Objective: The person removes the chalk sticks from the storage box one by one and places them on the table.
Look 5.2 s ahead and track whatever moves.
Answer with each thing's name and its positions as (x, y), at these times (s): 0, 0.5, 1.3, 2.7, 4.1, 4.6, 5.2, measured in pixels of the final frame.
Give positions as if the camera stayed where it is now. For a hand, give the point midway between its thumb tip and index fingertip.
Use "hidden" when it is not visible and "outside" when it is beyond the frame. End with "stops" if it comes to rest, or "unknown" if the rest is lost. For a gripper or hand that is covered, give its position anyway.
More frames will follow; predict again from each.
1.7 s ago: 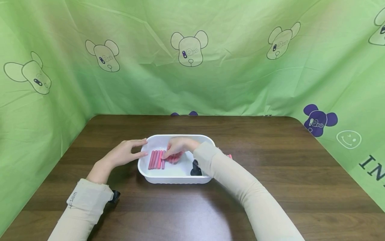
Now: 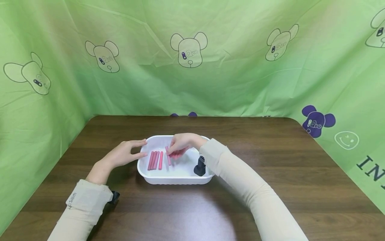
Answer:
light pink chalk stick: (168, 156) (174, 152) (190, 148) (221, 149) (235, 162) stops
right hand: (179, 155) (185, 152) (200, 148) (232, 150) (246, 164) (247, 164) (239, 155)

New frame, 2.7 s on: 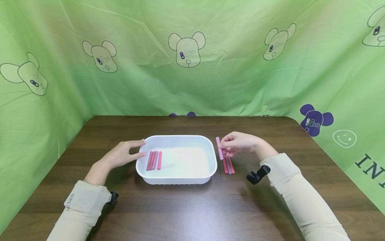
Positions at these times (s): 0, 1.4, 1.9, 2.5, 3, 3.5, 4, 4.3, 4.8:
light pink chalk stick: (220, 148) (233, 162) stops
right hand: (231, 150) (245, 163) (246, 164) (238, 154) (219, 144) (201, 142) (188, 144) (183, 148) (176, 155)

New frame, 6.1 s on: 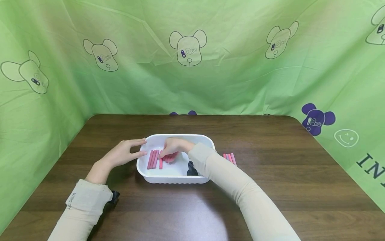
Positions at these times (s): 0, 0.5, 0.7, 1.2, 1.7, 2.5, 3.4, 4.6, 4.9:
bright coral-pink chalk stick: (161, 159) (164, 159) (167, 156) (174, 151) (184, 146) (209, 145) (235, 154) (238, 163) (237, 161)
right hand: (172, 159) (175, 158) (177, 156) (184, 151) (195, 146) (220, 146) (246, 154) (249, 160) (243, 154)

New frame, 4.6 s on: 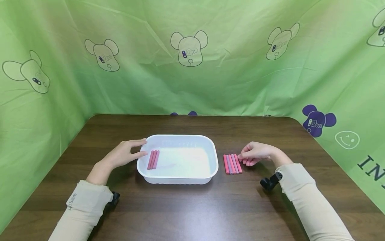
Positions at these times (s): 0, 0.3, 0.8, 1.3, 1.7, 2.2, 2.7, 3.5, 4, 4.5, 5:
mauve-pink chalk stick: (156, 159) (156, 159) (156, 159) (156, 159) (156, 159) (156, 159) (156, 159) (157, 160) (158, 160) (166, 154) (177, 148)
right hand: (250, 160) (243, 154) (222, 149) (197, 147) (184, 152) (173, 156) (170, 158) (169, 160) (170, 160) (177, 154) (188, 149)

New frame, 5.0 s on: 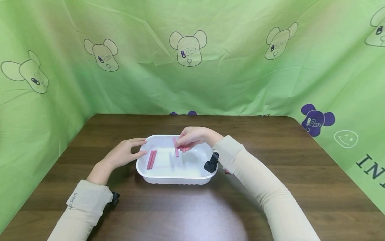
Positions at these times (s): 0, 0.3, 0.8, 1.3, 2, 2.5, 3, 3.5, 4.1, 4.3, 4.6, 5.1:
mauve-pink chalk stick: (176, 147) (183, 145) (198, 142) (215, 141) (234, 147) (240, 155) (241, 160) stops
right hand: (188, 148) (194, 146) (210, 144) (227, 143) (245, 149) (252, 155) (253, 161) (248, 156) (214, 145) (203, 144) (187, 147) (174, 149)

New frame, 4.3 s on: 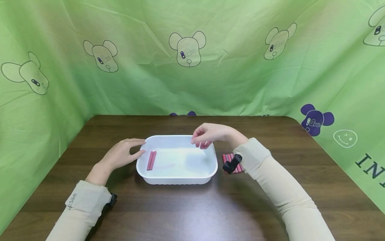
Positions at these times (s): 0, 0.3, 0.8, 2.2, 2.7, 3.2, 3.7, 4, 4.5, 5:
dark rose chalk stick: (153, 160) (153, 160) (153, 160) (153, 161) (154, 161) (161, 157) (169, 151) (174, 149) (184, 147) (198, 146)
right hand: (203, 144) (186, 147) (173, 150) (164, 159) (164, 160) (171, 156) (180, 151) (185, 149) (195, 147) (209, 147)

